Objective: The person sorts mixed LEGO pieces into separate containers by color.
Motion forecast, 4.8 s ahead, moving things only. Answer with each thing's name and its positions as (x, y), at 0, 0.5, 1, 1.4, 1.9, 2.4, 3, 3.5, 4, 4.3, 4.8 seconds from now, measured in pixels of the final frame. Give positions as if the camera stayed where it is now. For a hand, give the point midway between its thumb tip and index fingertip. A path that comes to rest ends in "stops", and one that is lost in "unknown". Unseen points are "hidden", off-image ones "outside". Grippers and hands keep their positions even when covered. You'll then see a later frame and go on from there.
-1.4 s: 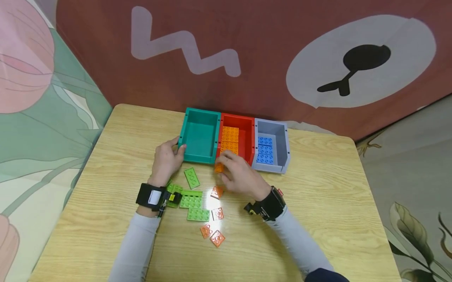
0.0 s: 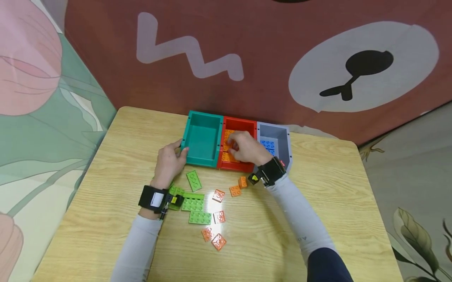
orange square LEGO brick: (218, 195) (218, 195) (218, 195) (218, 195) (229, 180) (235, 159) stops
right hand: (229, 149) (230, 150) (218, 189) (216, 197) (229, 184) (238, 164) (239, 152) (239, 151) (217, 205) (215, 217) (217, 217)

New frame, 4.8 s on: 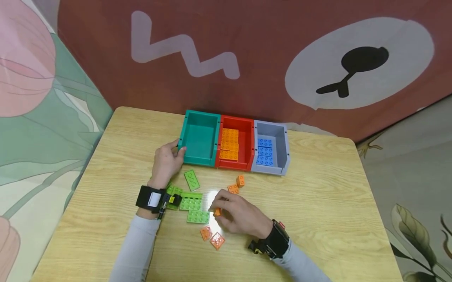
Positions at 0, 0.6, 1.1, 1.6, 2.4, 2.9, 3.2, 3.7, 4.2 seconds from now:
orange square LEGO brick: (218, 211) (222, 199) (230, 158) (228, 136) (226, 137) (225, 146) stops
orange square LEGO brick: (233, 189) (233, 189) (233, 189) (233, 189) (233, 189) (233, 189) (234, 189) (233, 188) (242, 160)
right hand: (215, 216) (225, 203) (231, 162) (228, 139) (228, 141) (228, 181) (231, 193) (231, 191) (240, 163)

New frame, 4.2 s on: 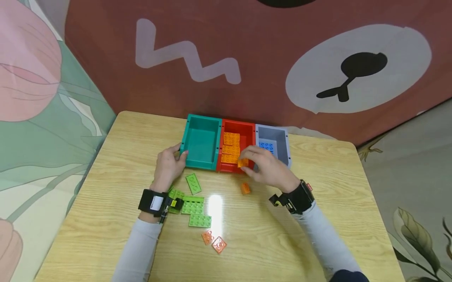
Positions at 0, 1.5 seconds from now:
orange square LEGO brick: (243, 163) (237, 141)
right hand: (241, 166) (234, 142)

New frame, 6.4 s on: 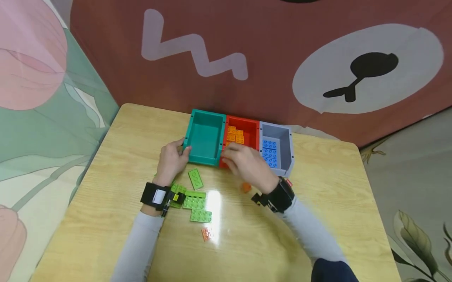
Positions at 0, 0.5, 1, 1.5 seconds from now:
orange square LEGO brick: (207, 233) (213, 229) (220, 224) (249, 155)
right hand: (222, 162) (205, 240) (217, 228) (247, 158)

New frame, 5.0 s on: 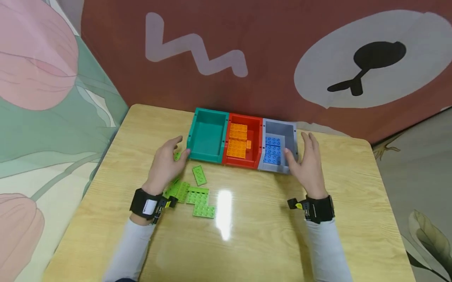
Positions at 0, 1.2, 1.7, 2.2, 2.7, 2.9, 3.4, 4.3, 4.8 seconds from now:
green rectangular LEGO plate: (198, 190) (197, 184) (202, 182) (200, 169) (208, 142) (213, 146) (214, 150) stops
left hand: (188, 145) (205, 187) (208, 183) (208, 169) (214, 144) (218, 145) (218, 151) (211, 203) (211, 218)

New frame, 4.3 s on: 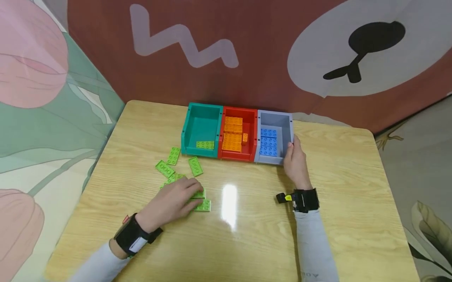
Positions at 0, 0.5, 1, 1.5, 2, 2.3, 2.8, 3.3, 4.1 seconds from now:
green rectangular LEGO plate: (202, 205) (202, 205) (203, 217) (201, 186) (203, 143) (206, 133) (210, 134) stops
left hand: (204, 198) (205, 213) (206, 218) (204, 189) (206, 145) (209, 135) (211, 137) (213, 143) (204, 197)

